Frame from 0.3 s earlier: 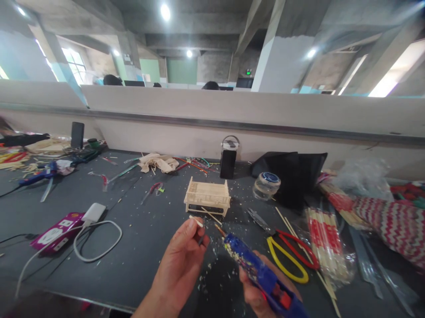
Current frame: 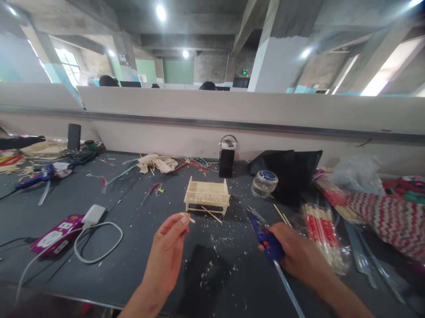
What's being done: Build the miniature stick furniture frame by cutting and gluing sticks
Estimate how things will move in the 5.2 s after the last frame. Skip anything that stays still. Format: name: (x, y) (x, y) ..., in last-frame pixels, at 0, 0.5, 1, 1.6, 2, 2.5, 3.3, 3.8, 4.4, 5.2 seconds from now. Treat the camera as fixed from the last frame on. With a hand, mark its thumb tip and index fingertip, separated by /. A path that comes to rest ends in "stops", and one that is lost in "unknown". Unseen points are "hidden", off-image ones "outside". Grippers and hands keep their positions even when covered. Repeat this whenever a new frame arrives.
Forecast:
blue hot glue gun: (268, 240) (271, 246) (265, 243) (253, 237) (253, 237) (253, 237) (253, 237) (253, 237) (253, 237) hidden
short wooden stick: (190, 219) (193, 224) (198, 217) (200, 220) hidden hidden hidden hidden hidden hidden
left hand: (188, 218)/(188, 216) (196, 225)/(193, 224) (202, 219)/(199, 218) (203, 221)/(201, 221) (189, 205)/(189, 185) (196, 200)/(199, 190) (197, 198)/(198, 193) stops
right hand: (269, 242)/(267, 237) (280, 251)/(267, 235) (226, 239)/(222, 226) (208, 224)/(204, 223) (209, 201)/(207, 201) (204, 198)/(202, 198) (204, 197)/(203, 198) (204, 197)/(203, 198) (213, 193)/(210, 187) (204, 196)/(204, 195)

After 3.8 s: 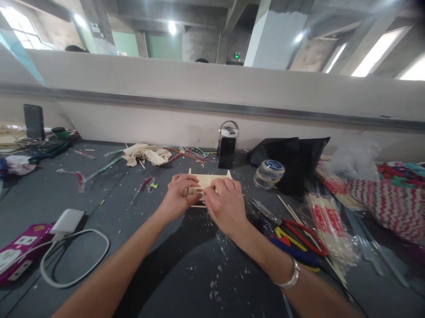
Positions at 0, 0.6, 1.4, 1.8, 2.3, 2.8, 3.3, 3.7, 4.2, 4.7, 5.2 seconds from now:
left hand: (201, 193)/(201, 191) (200, 192)/(200, 190) (200, 192)/(200, 191) (199, 192)/(199, 192) (199, 193)/(199, 192) (196, 192)/(198, 192) (197, 192)/(198, 192) (197, 193)/(198, 192) (193, 194)/(196, 184) (197, 194)/(197, 191) (198, 193)/(198, 191)
right hand: (207, 194)/(207, 196) (218, 188)/(214, 182) (207, 192)/(206, 191) (207, 192)/(207, 192) (207, 191)/(207, 193) (207, 192)/(207, 193) (207, 191)/(207, 193) (207, 191)/(208, 194) (209, 194)/(206, 188) (212, 194)/(208, 191) (208, 192)/(208, 192)

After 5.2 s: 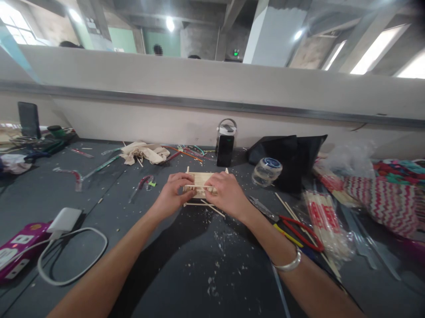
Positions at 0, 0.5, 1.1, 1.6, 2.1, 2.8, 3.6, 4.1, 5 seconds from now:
left hand: (195, 191)/(195, 189) (195, 190)/(195, 189) (195, 191)/(195, 187) (195, 191)/(195, 186) (178, 174)/(181, 172) outside (198, 191)/(199, 185) (198, 191)/(197, 190) (197, 190)/(197, 189)
right hand: (206, 190)/(205, 190) (206, 190)/(205, 191) (206, 189)/(205, 190) (207, 191)/(203, 187) (226, 170)/(221, 172) outside (208, 191)/(206, 185) (207, 189)/(208, 190) (207, 189)/(207, 191)

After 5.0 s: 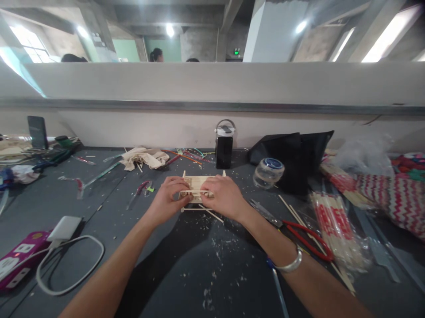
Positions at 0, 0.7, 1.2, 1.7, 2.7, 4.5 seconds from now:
left hand: (192, 196)/(192, 194) (192, 195)/(192, 195) (192, 195)/(191, 194) (191, 198)/(192, 192) (190, 195)/(191, 195) (185, 205)/(184, 187)
right hand: (203, 194)/(204, 197) (203, 194)/(204, 196) (203, 194)/(204, 196) (205, 200)/(204, 193) (202, 195)/(204, 197) (235, 212)/(221, 194)

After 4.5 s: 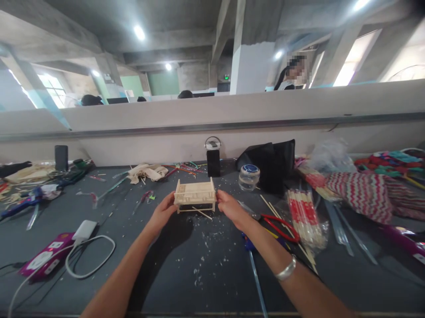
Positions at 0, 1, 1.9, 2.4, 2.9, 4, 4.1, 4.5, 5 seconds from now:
left hand: (179, 205)/(179, 192) (173, 200)/(173, 192) (178, 208)/(177, 197) (185, 200)/(187, 198) (184, 201)/(184, 205) stops
right hand: (217, 208)/(207, 195) (216, 199)/(214, 187) (221, 201)/(214, 193) (195, 199)/(191, 194) (196, 198)/(195, 199) stops

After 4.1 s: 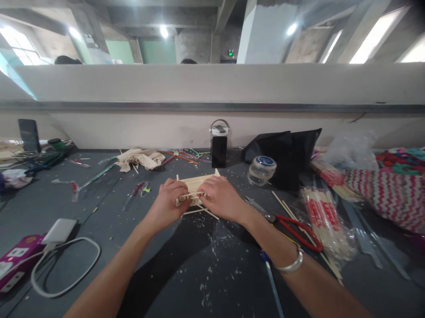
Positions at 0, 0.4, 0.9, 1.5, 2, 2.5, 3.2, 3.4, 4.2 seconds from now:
right hand: (201, 195)/(201, 198) (201, 195)/(200, 198) (202, 195)/(200, 197) (201, 194)/(200, 197) (201, 195)/(198, 195) (192, 200)/(191, 196) stops

